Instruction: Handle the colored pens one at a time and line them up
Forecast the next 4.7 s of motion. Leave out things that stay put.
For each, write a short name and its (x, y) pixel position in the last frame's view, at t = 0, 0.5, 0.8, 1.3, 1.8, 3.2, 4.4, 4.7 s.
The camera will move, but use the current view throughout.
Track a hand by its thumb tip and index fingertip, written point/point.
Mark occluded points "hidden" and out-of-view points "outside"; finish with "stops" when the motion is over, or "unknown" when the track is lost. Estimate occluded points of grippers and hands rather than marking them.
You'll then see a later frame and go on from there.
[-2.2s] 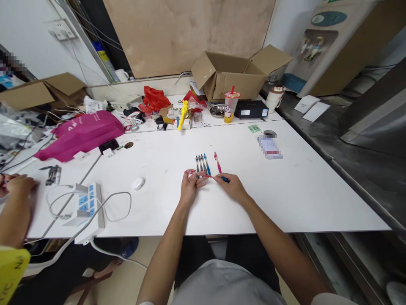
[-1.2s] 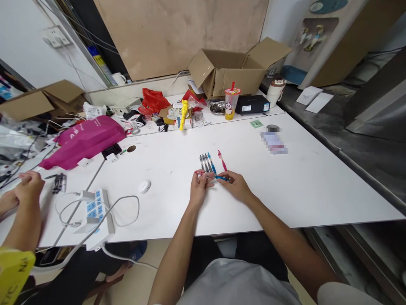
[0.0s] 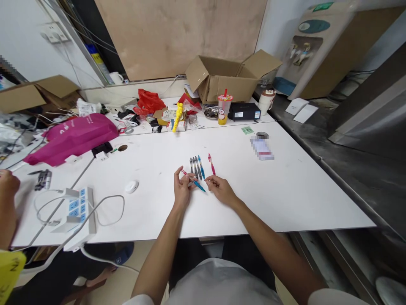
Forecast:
pink pen with blue grip: (193, 180) (197, 174) (204, 167) (204, 164) stops
blue pen: (201, 167) (201, 167) (201, 167) (201, 167) (198, 161) (193, 177) (189, 175) (195, 177)
left hand: (190, 175)/(184, 169) (195, 178)/(186, 166) (194, 177)/(193, 173) (194, 177)/(195, 176) (192, 175)/(192, 173) (192, 175)/(190, 176) (182, 172)/(181, 175) (188, 173)/(185, 175)
right hand: (208, 183)/(205, 184) (207, 183)/(211, 191) (211, 175)/(215, 183) (205, 171)/(208, 174) (203, 172)/(205, 175) (206, 182)/(205, 177) (214, 176)/(213, 172) (206, 182)/(207, 181)

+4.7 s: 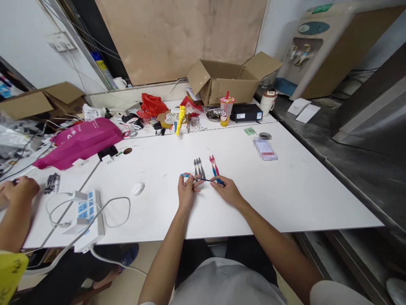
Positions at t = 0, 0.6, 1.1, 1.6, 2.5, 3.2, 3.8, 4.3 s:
left hand: (193, 174)/(190, 176) (183, 173)/(181, 174) (184, 174)/(182, 176) (196, 177)/(192, 177) (194, 176)/(191, 176) (198, 177)/(195, 176) (196, 177)/(194, 177) (194, 177)/(187, 171)

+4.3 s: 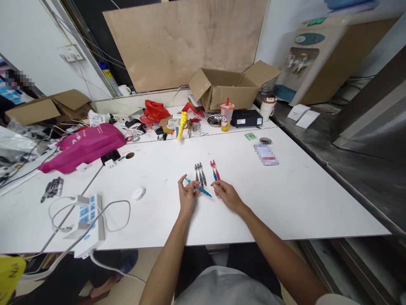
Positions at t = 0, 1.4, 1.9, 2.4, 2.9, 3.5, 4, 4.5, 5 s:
blue pen: (199, 187) (208, 172) stops
gray pen: (203, 174) (203, 174) (202, 171) (197, 180) (202, 188) stops
left hand: (194, 182)/(187, 176) (199, 183)/(199, 182) (198, 183)/(198, 183) (196, 181)/(196, 179) (200, 183)/(199, 183) (200, 181)/(198, 186) stops
right hand: (214, 186)/(211, 190) (211, 183)/(217, 188) (202, 181)/(206, 181) (208, 185)/(211, 185) (211, 187)/(213, 199) (211, 190)/(210, 189) (210, 191)/(210, 186) (211, 191)/(210, 187) (211, 191)/(207, 189)

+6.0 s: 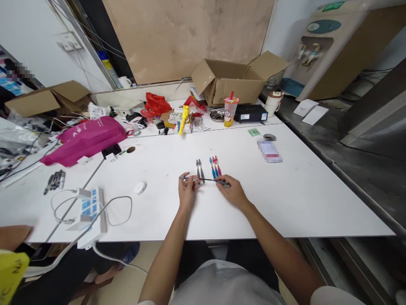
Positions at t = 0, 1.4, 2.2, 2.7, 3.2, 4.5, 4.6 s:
left hand: (192, 176)/(189, 174) (183, 174)/(185, 172) (196, 177)/(196, 174) (193, 176)/(192, 174) (195, 176)/(194, 175) (199, 178)/(198, 178) (199, 178)/(198, 178)

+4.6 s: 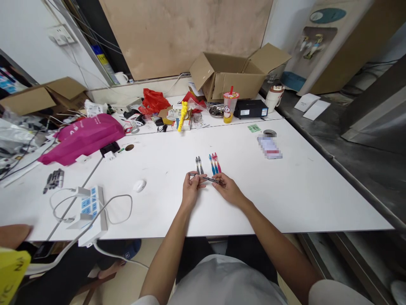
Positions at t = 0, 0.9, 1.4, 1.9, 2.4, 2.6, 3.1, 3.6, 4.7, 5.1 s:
gray pen: (206, 179) (205, 180) (206, 181) (206, 187) (205, 184) (210, 171) (209, 164) stops
gray pen: (200, 165) (200, 165) (200, 165) (200, 165) (200, 165) (200, 165) (200, 165) (202, 165) (202, 179) (204, 180)
left hand: (199, 175)/(197, 175) (200, 176)/(198, 176) (200, 176)/(197, 174) (202, 177)/(197, 172) (202, 177)/(193, 165) (201, 176)/(197, 168) (201, 176)/(201, 176) (194, 174)/(194, 174) (198, 174)/(196, 176) (197, 173)/(196, 176)
right hand: (213, 182)/(212, 183) (213, 183)/(212, 190) (212, 186)/(214, 194) (214, 183)/(210, 187) (208, 196)/(217, 202) (210, 183)/(216, 192) (206, 173)/(211, 178) (204, 175)/(207, 178) (211, 183)/(212, 183) (211, 185)/(212, 178)

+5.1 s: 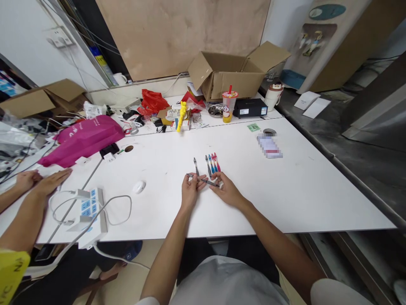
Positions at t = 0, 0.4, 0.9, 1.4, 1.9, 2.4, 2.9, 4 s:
gray pen: (203, 180) (205, 181) (203, 179) (192, 176) (201, 179) (199, 176) (200, 176) (205, 179)
left hand: (197, 174)/(195, 177) (198, 175)/(197, 177) (190, 173)/(190, 177) (181, 172)/(182, 177) (188, 172)/(188, 177) (180, 172)/(182, 176) (182, 172)/(184, 176) (194, 173)/(191, 176)
right hand: (211, 185)/(211, 178) (212, 185)/(210, 181) (213, 184)/(210, 181) (224, 179)/(222, 176) (214, 182)/(213, 182) (218, 179)/(217, 181) (218, 179)/(218, 181) (215, 184)/(210, 180)

